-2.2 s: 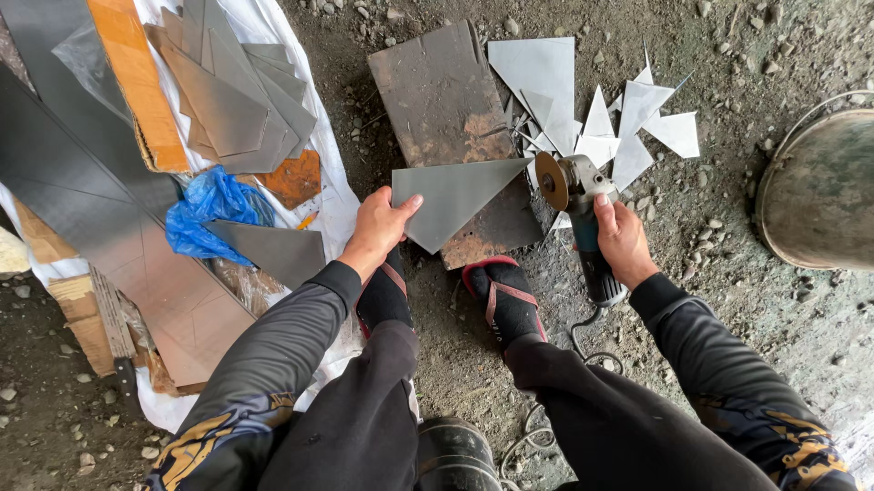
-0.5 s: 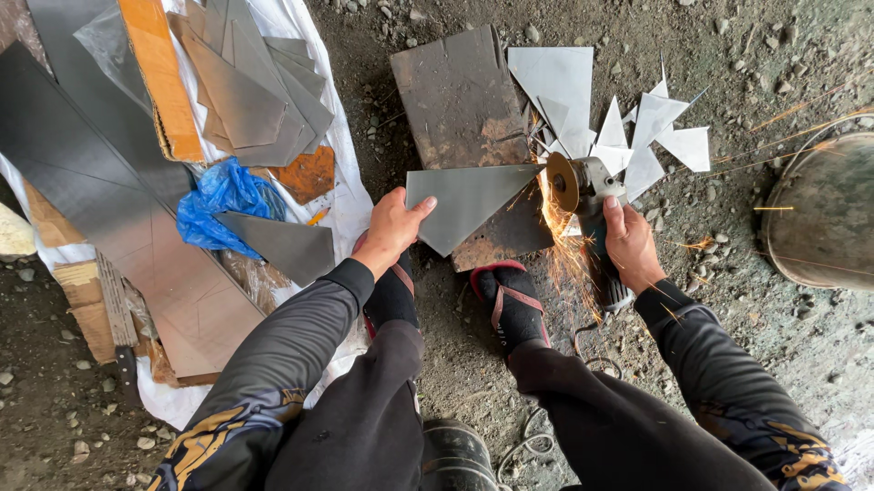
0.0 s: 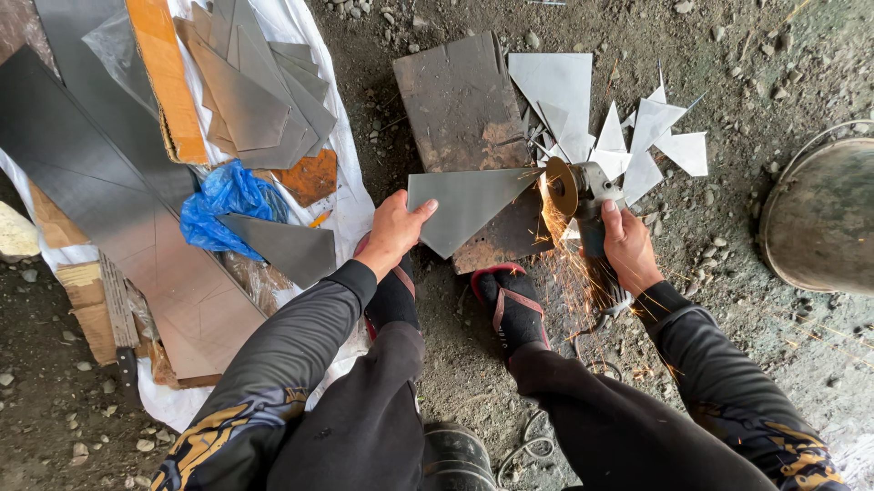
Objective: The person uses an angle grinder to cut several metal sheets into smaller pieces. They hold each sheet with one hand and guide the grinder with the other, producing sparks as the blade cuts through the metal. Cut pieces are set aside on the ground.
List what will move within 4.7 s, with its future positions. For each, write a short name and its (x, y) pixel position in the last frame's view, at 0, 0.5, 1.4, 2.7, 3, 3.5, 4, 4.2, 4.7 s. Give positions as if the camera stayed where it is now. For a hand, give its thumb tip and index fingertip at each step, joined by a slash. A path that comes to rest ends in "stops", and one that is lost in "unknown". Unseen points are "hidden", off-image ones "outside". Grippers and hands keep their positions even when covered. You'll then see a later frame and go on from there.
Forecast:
angle grinder: (594, 225) (594, 221) hidden (640, 275) (647, 275) (647, 266) (607, 261) (590, 255) (578, 240)
tapered grey metal sheet: (463, 202) (466, 201) (409, 176) (247, 105) stops
tapered grey metal sheet: (560, 90) (560, 90) (560, 90) (573, 81) (560, 84) (526, 130) (484, 186) (454, 181) (453, 183)
left hand: (435, 202)/(418, 211) (438, 200)/(417, 207) (365, 192)/(371, 190) (565, 135)/(568, 137) (560, 134)/(570, 137) (602, 89)/(600, 89) (484, 139)/(473, 143) (487, 166)/(483, 168) (498, 167)/(482, 168)

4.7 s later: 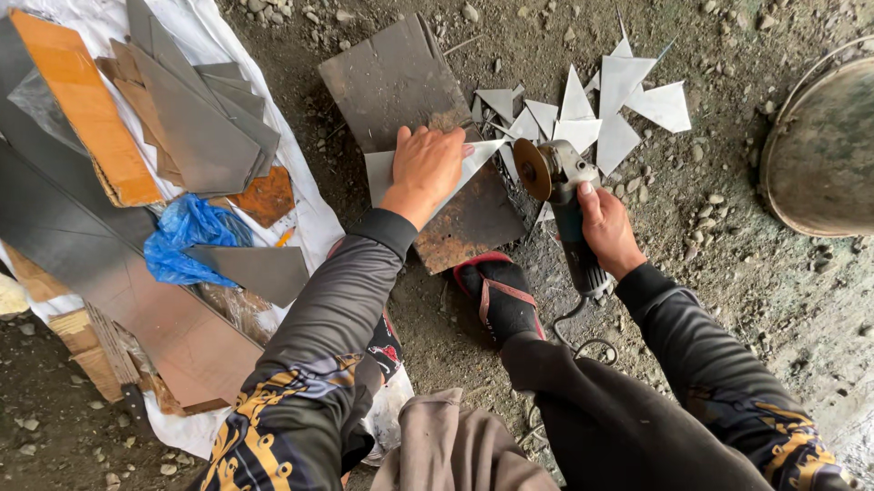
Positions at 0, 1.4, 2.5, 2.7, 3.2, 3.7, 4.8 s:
angle grinder: (569, 211) (564, 191) (563, 192) (568, 204) (584, 214) (570, 214) (565, 208)
tapered grey metal sheet: (421, 177) (423, 175) (423, 176) (436, 178) (450, 149) stops
left hand: (470, 149)/(454, 153) (469, 146)/(459, 154) (466, 146)/(461, 147) (435, 116)/(424, 135) (398, 155)/(399, 159) (406, 164)/(407, 174) (412, 159)/(409, 172)
right hand: (586, 186)/(574, 209) (578, 165)/(560, 190) (572, 165)/(559, 189) (583, 172)/(567, 198) (607, 187)/(585, 210) (583, 191)/(575, 212) (575, 186)/(570, 202)

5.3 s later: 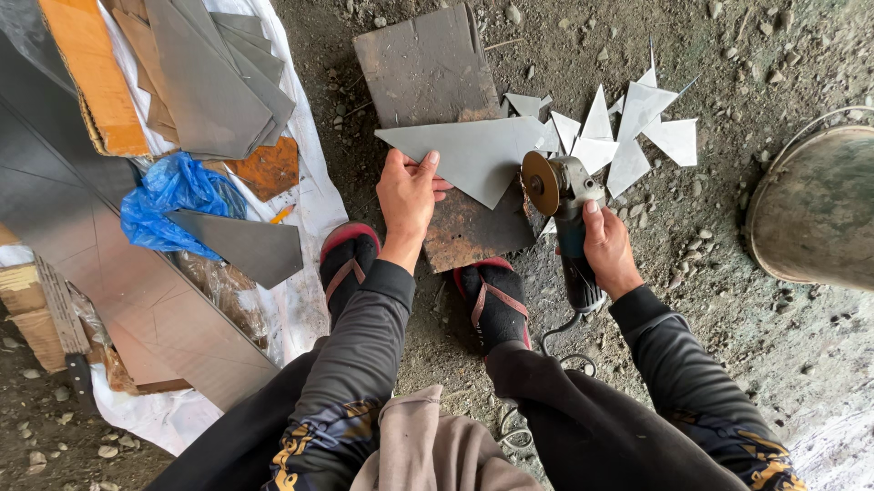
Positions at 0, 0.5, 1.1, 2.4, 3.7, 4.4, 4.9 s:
angle grinder: (571, 224) (572, 220) (572, 215) (574, 202) (572, 187) (566, 175) (565, 169)
right hand: (593, 202)/(574, 220) (593, 200)/(576, 217) (589, 196)/(581, 212) (588, 182)/(575, 196) (589, 165)/(576, 182) (586, 152)/(573, 170) (583, 145)/(568, 154)

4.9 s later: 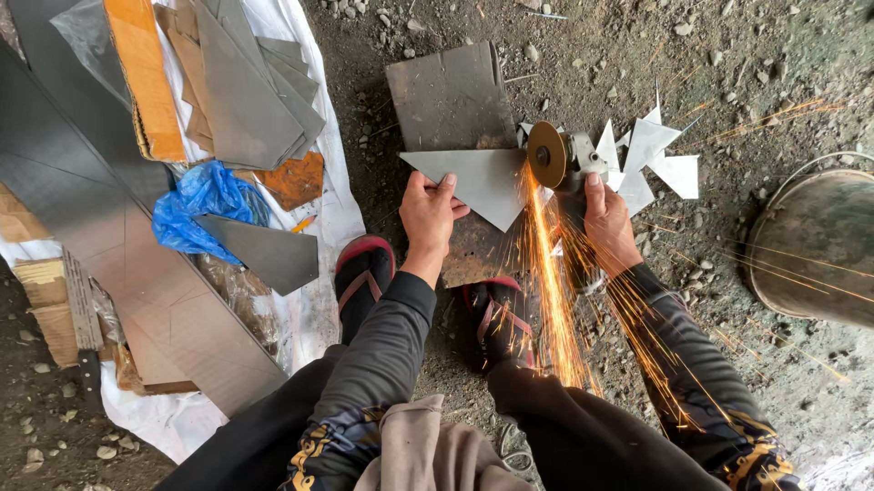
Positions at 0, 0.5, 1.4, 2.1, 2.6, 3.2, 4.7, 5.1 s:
angle grinder: (575, 199) (576, 204) (582, 230) (579, 225) (579, 222) (578, 223) (574, 210) (574, 207)
right hand: (594, 177)/(577, 186) (596, 183)/(579, 190) (599, 213)/(587, 231) (597, 206)/(586, 219) (599, 202)/(582, 212) (594, 204)/(583, 218) (590, 189)/(579, 207) (590, 185)/(579, 202)

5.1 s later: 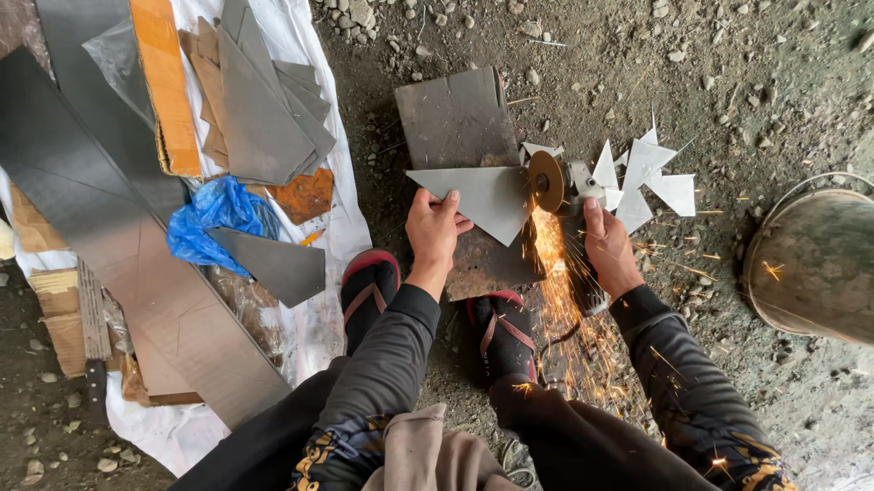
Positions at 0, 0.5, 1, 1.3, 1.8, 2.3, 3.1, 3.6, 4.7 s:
angle grinder: (575, 222) (573, 225) (573, 223) (577, 234) (599, 255) (596, 269) (590, 261) (585, 257) (583, 261)
tapered grey metal sheet: (492, 196) (493, 197) (492, 197) (495, 198) (480, 174) (482, 168) (487, 170) stops
left hand: (455, 193)/(450, 202) (455, 193)/(450, 203) (455, 194)/(449, 204) (451, 199)/(448, 205) (464, 224)/(474, 229) (444, 208)/(416, 204) (455, 209)/(434, 220) (459, 211)/(437, 212) (455, 207)/(436, 212)
right hand: (590, 202)/(579, 218) (590, 204)/(585, 223) (589, 201)/(580, 221) (597, 207)/(580, 230) (624, 232)/(595, 249) (620, 249)/(592, 268) (613, 245)/(588, 261) (604, 239)/(587, 256) (606, 244)/(586, 260)

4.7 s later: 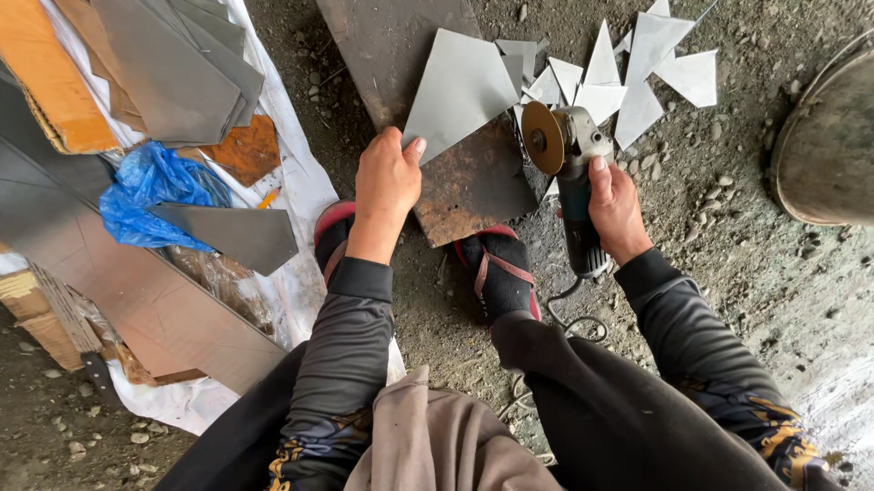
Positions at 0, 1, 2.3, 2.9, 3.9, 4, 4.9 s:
angle grinder: (576, 184) (568, 171) (568, 158) (571, 169) (565, 161) (567, 160) (567, 145)
left hand: (422, 140)/(402, 148) (422, 141)/(403, 149) (424, 144)/(403, 150) (435, 137)/(405, 93) (447, 135)/(442, 91) stops
right hand: (601, 162)/(581, 181) (587, 145)/(575, 167) (585, 133)/(580, 165) (596, 145)/(574, 167) (582, 137)/(578, 166) (582, 136)/(583, 167) (580, 122)/(575, 145)

